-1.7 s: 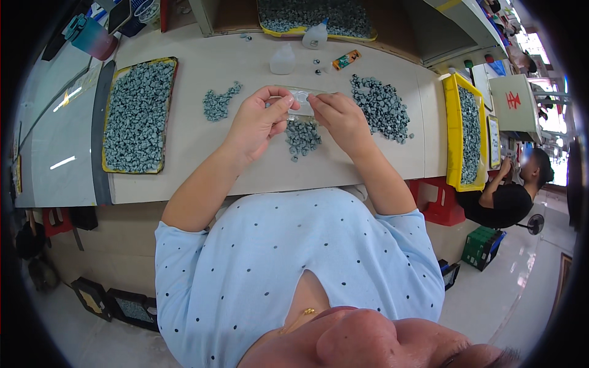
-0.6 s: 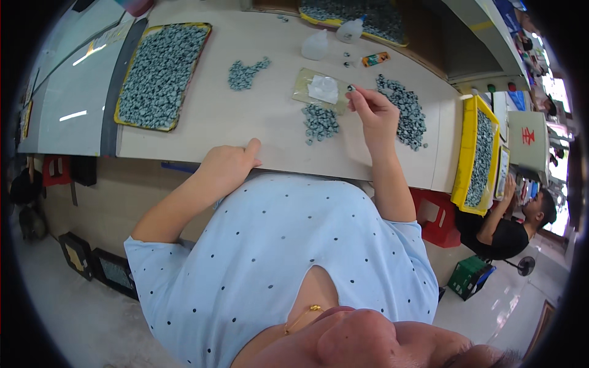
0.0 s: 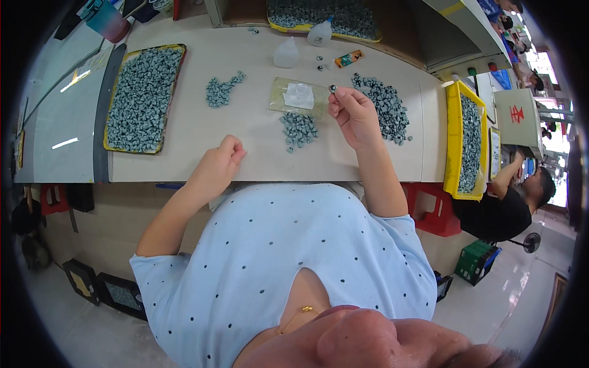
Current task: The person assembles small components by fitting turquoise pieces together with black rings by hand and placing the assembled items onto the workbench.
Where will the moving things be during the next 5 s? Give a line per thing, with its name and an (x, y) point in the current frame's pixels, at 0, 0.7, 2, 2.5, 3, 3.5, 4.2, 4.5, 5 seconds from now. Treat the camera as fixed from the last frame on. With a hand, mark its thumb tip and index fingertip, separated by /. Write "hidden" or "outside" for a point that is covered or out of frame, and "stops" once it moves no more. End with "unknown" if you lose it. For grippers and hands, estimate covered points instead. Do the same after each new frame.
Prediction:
turquoise piece with black ring: (332, 88) (320, 83) (291, 89) (280, 97) (270, 98) (264, 100) (285, 98) hidden hidden
left hand: (243, 153)/(237, 152) (272, 84)/(282, 89) (278, 81)/(277, 97) (276, 85)/(268, 106) (271, 89)/(259, 107) (265, 86)/(256, 108) (281, 91)/(273, 114) (291, 101)/(279, 121) (276, 91)/(283, 94)
right hand: (341, 90)/(335, 93) (324, 88)/(324, 81) (298, 96)/(298, 87) (287, 105)/(284, 94) (279, 108)/(276, 97) (270, 108)/(269, 101) (297, 104)/(295, 94) (347, 80)/(347, 74) (327, 85)/(326, 75)

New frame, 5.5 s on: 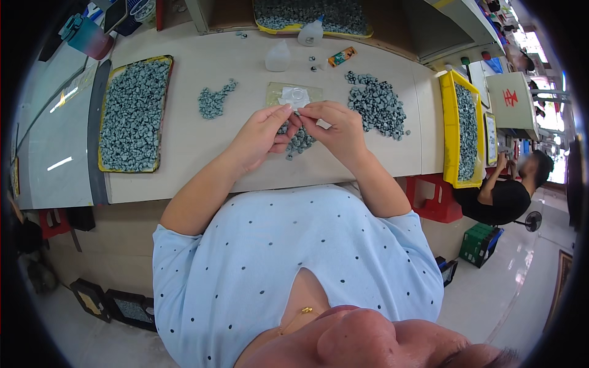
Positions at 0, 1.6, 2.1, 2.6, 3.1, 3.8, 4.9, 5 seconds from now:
turquoise piece with black ring: (296, 110) (290, 101) (278, 110) (274, 110) (277, 113) hidden hidden hidden
left hand: (289, 108)/(297, 123) (267, 97)/(275, 109) (270, 95)/(261, 123) (269, 96)/(264, 122) (275, 105)/(268, 122) (280, 115)/(284, 125) (290, 110)/(295, 115) (289, 110)/(294, 113)
right hand: (305, 120)/(303, 110) (295, 107)/(296, 100) (286, 120)/(284, 112) (279, 124)/(280, 113) (281, 121)/(283, 117) (351, 88)/(349, 83) (302, 121)/(298, 108) (303, 120)/(299, 109)

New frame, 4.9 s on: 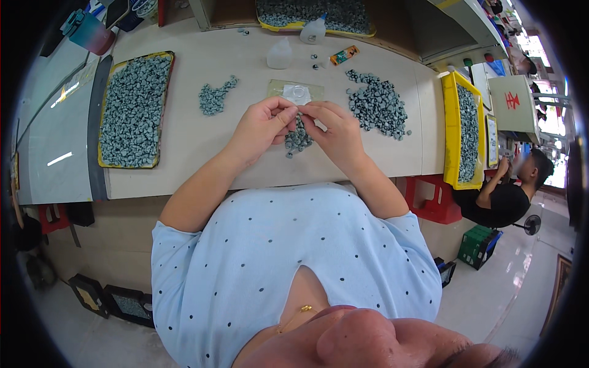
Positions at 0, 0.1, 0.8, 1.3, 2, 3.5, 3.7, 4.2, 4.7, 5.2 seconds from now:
turquoise piece with black ring: (299, 111) (299, 110) (300, 95) (309, 91) (299, 96) (295, 106) (295, 106) (299, 107) hidden hidden
left hand: (293, 108)/(298, 113) (292, 108)/(297, 112) (279, 98)/(284, 101) (277, 96)/(287, 99) (285, 101)/(291, 96) (288, 99)/(290, 112) (288, 98)/(291, 111) (294, 103)/(295, 113) (299, 117)/(301, 122) (299, 110)/(306, 115)
right hand: (305, 119)/(302, 107) (307, 118)/(303, 107) (308, 107)/(303, 95) (315, 96)/(312, 92) (306, 104)/(307, 95) (301, 112)/(300, 107) (302, 112)/(302, 107) (305, 114)/(303, 104) (351, 94)/(348, 87) (316, 109)/(313, 99)

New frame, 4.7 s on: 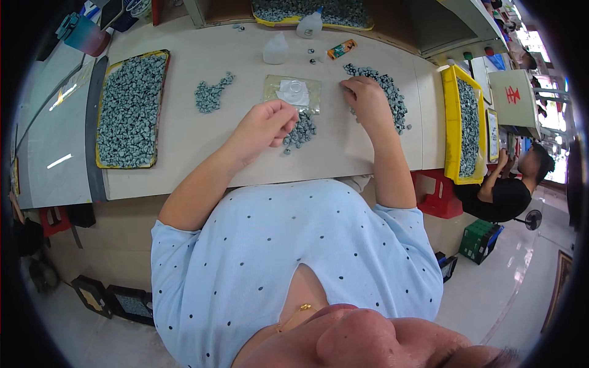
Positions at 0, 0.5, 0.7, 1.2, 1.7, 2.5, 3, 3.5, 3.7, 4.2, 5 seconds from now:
turquoise piece with black ring: hidden (302, 102) (297, 103) (284, 106) (301, 89) (284, 99) (280, 100) (282, 100) (284, 98) (291, 95) (298, 97)
left hand: (293, 113)/(296, 118) (294, 106)/(301, 111) (289, 102)/(296, 111) (278, 105)/(283, 112) (280, 100)/(289, 99) (273, 91)/(276, 107) (274, 93)/(279, 106) (275, 92)/(278, 107) (278, 92)/(279, 109) (282, 93)/(285, 107) (289, 94)/(290, 108)
right hand: (348, 89)/(346, 82) (311, 105)/(308, 95) (296, 110)/(295, 98) (292, 114)/(288, 104) (314, 103)/(308, 90) (293, 105)/(290, 97) (287, 112)/(285, 100) (288, 107)/(289, 102) (291, 107)/(291, 100) (298, 102)/(299, 95) (302, 105)/(306, 97)

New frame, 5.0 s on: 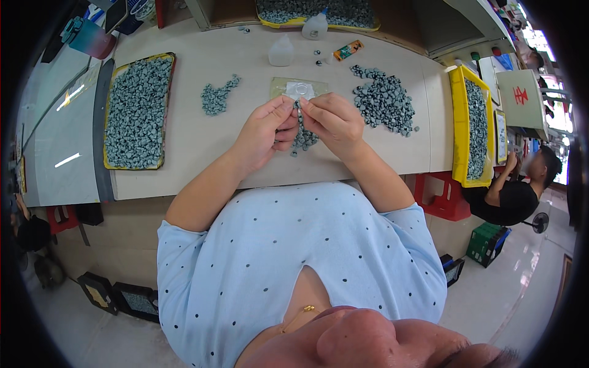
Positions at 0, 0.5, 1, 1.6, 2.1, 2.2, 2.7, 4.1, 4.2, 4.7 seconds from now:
turquoise piece with black ring: hidden hidden hidden hidden hidden (332, 97) (296, 109) (296, 99) stops
left hand: (288, 101)/(290, 115) (290, 108)/(291, 118) (296, 113)/(292, 116) (309, 129)/(305, 129) (291, 110)/(300, 109) (293, 113)/(301, 112) (292, 112)/(297, 115) (274, 99)/(275, 121) (273, 98)/(274, 120) (272, 97)/(277, 113)
right hand: (302, 112)/(305, 104) (304, 116)/(305, 110) (306, 117)/(305, 112) (361, 96)/(356, 88) (356, 96)/(351, 87) (340, 103)/(336, 94) (310, 122)/(301, 111) (303, 108)/(302, 99) stops

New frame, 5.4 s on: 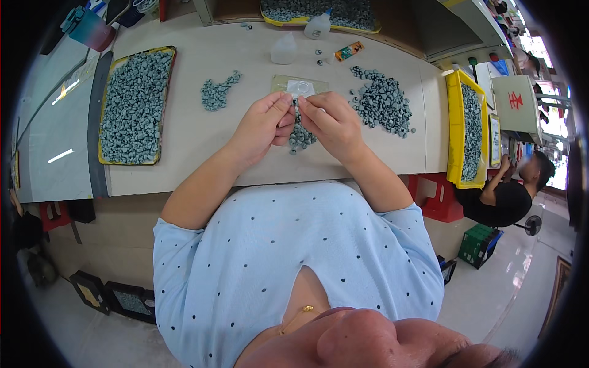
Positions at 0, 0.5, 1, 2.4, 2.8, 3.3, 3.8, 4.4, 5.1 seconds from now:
turquoise piece with black ring: hidden hidden hidden (302, 103) (304, 105) (314, 91) (308, 94) (318, 85) (325, 89)
left hand: (288, 95)/(289, 110) (292, 102)/(291, 112) (302, 112)/(297, 119) (297, 105)/(304, 109) (297, 103)/(302, 105) (284, 94)/(296, 100) (277, 94)/(284, 92) (279, 91)/(286, 91) (286, 86)/(291, 96)
right hand: (303, 113)/(302, 103) (304, 115)/(304, 106) (348, 94)/(345, 84) (311, 113)/(307, 102) (312, 112)/(309, 102) (323, 105)/(320, 94) (323, 110)/(314, 97) (323, 93)/(321, 87) (332, 93)/(327, 91)

